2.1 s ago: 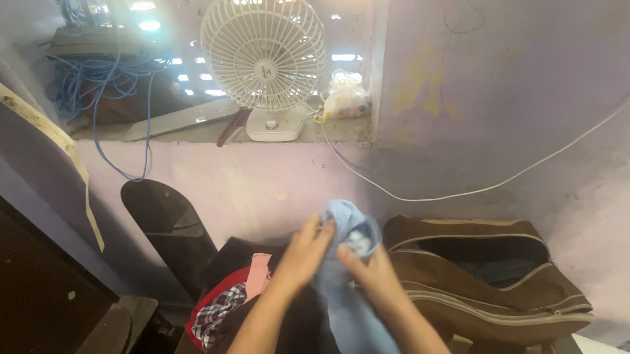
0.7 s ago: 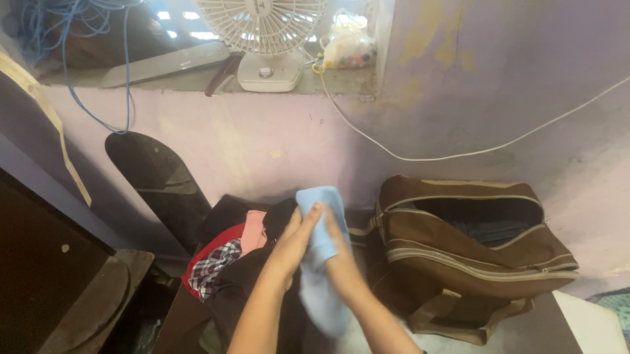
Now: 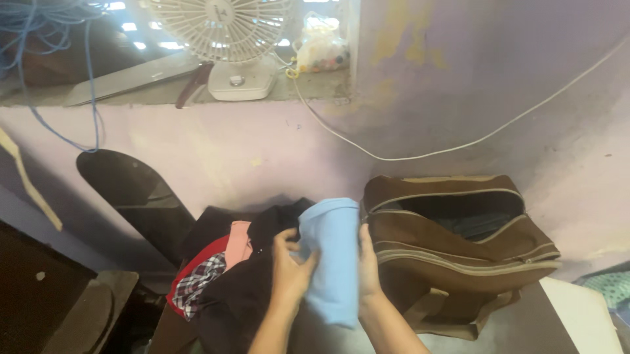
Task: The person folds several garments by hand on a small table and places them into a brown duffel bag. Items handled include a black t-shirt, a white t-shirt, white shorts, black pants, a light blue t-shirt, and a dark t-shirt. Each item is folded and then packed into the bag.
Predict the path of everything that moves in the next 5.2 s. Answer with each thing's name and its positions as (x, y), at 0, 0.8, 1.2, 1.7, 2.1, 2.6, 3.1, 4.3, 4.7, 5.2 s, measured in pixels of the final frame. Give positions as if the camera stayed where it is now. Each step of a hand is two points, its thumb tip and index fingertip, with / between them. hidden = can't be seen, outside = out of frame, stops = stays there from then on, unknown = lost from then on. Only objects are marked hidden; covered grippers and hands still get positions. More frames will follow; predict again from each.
light blue t-shirt: (332, 261) (420, 239) (455, 244) (385, 236) (404, 199) (406, 204) (407, 209) stops
black garment: (241, 305) (241, 305) (241, 305) (241, 305) (241, 305) (241, 305) (241, 305) (277, 300) (301, 281) (312, 277)
brown duffel bag: (453, 251) (453, 251) (420, 236) (440, 235) (443, 239) (441, 241) (465, 247) stops
left hand: (319, 250)/(293, 230) (396, 221)/(384, 214) (381, 207)/(383, 182) (389, 192)/(392, 186) (396, 199)/(398, 192) (400, 210)/(399, 205) (366, 244)/(357, 224) (293, 303)/(281, 277) (310, 302)/(303, 270) (296, 241)/(302, 229)
right hand: (362, 225)/(328, 219) (431, 231)/(420, 223) (457, 230)/(453, 233) (376, 223)/(381, 210) (372, 225)/(378, 209) (368, 240)/(370, 234) (406, 232)/(427, 232) (307, 279)/(303, 278) (350, 234)/(339, 227) (323, 315)/(330, 246)

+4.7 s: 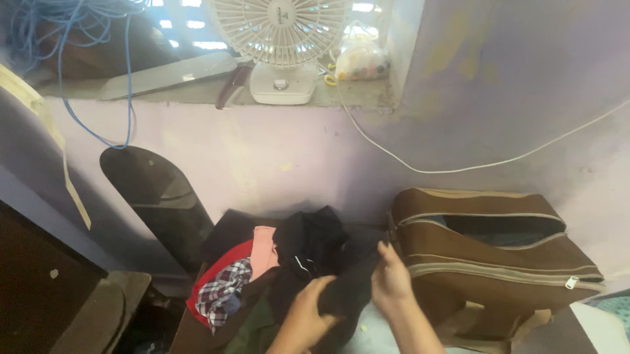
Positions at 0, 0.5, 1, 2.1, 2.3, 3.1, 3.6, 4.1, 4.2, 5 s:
black garment: (340, 290) (349, 284) (366, 295) (391, 279) (370, 284) (386, 252) (388, 292) (346, 256) (347, 258) (344, 251)
left hand: (340, 311)/(331, 278) (329, 249)/(334, 237) (370, 265)/(353, 263) (320, 216)/(316, 200) (355, 189)/(346, 171) (368, 170)/(385, 146) (392, 249)/(359, 226) (314, 204)/(337, 209) (315, 204)/(343, 208) (322, 237)/(339, 232)
right hand: (380, 244)/(368, 237) (359, 325)/(363, 256) (375, 274)/(371, 285) (424, 221)/(412, 201) (389, 240)/(394, 196) (404, 254)/(389, 222) (384, 258)/(376, 240) (346, 320)/(362, 241) (357, 292)/(363, 241) (370, 295)/(368, 221)

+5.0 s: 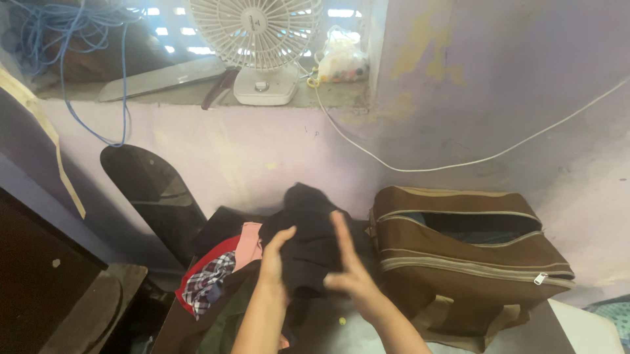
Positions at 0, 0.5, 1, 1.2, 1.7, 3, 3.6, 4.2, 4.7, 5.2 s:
black garment: (307, 241) (333, 257) (426, 260) (496, 239) (413, 231) hidden hidden hidden hidden hidden
dark green and black shorts: (226, 325) (226, 325) (226, 325) (226, 325) (226, 325) (226, 325) (264, 275) (240, 243) (360, 288) (382, 288)
brown duffel bag: (466, 263) (466, 263) (466, 263) (440, 242) (458, 222) (453, 261) stops
left hand: (292, 228)/(312, 226) (310, 234)/(309, 228) (396, 235)/(399, 232) (427, 237)/(421, 223) (420, 258)/(418, 247) (381, 247)/(369, 218) (256, 287)/(245, 266) (294, 240)/(297, 221) (337, 232)/(340, 229) (364, 221)/(340, 183)
right hand: (328, 281)/(333, 214) (369, 239)/(348, 229) (437, 247)/(430, 241) (506, 230)/(520, 227) (433, 249)/(419, 225) (404, 203)/(402, 202) (307, 276)/(315, 268) (321, 223)/(314, 214) (372, 251)/(368, 237) (352, 254)/(358, 213)

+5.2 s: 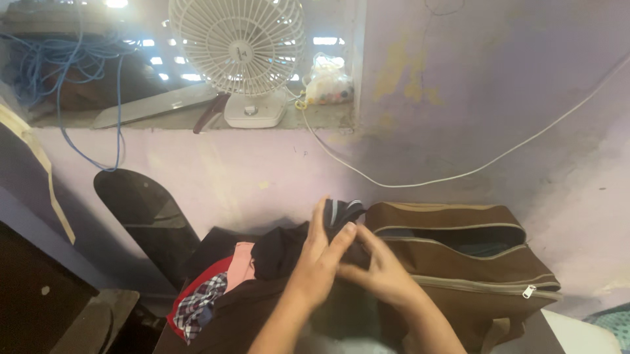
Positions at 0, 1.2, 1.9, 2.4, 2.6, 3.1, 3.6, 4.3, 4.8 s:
dark green and black shorts: (346, 270) (325, 276) (332, 272) (470, 250) (476, 247) (426, 239) hidden hidden hidden
dark brown t-shirt: (246, 315) (246, 315) (246, 315) (246, 315) (246, 315) (246, 315) (246, 315) (246, 315) (262, 317)
brown duffel bag: (458, 277) (458, 277) (458, 277) (458, 277) (414, 256) (437, 252) (428, 268) (468, 265) (468, 265)
left hand: (351, 227)/(330, 194) (348, 310)/(298, 259) (341, 283)/(329, 240) (403, 238)/(403, 211) (397, 224)/(401, 215) (409, 213)/(416, 204) (414, 246)/(421, 239) (273, 275)/(265, 259) (249, 340)/(239, 306)
right hand: (344, 259)/(348, 221) (352, 251)/(340, 257) (344, 268)/(338, 268) (488, 257)/(467, 249) (500, 251)/(483, 250) (400, 254)/(396, 231) (394, 270)/(392, 264) (295, 282)/(292, 264) (274, 303)/(278, 286)

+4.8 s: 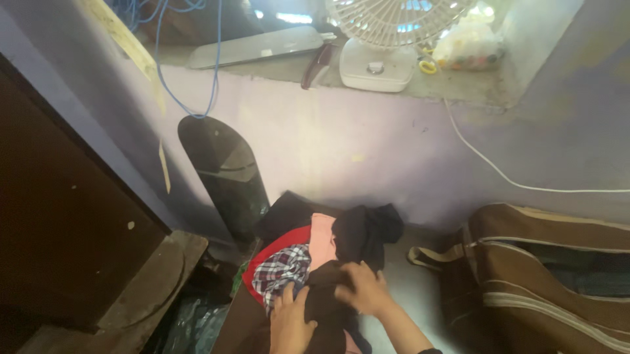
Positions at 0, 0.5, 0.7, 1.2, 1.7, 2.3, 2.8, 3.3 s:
dark brown t-shirt: (327, 305) (361, 293) (381, 288) (410, 267) (393, 279) outside outside outside
left hand: (313, 326)/(305, 287) (329, 298)/(320, 282) (331, 292)/(323, 281) (312, 216)/(314, 203) (316, 211)/(316, 196) outside/(406, 309) (454, 255)/(479, 215) outside
right hand: (341, 293)/(345, 274) (415, 229)/(418, 215) (470, 210)/(468, 203) (530, 211)/(526, 200) (573, 271)/(565, 245) outside outside outside

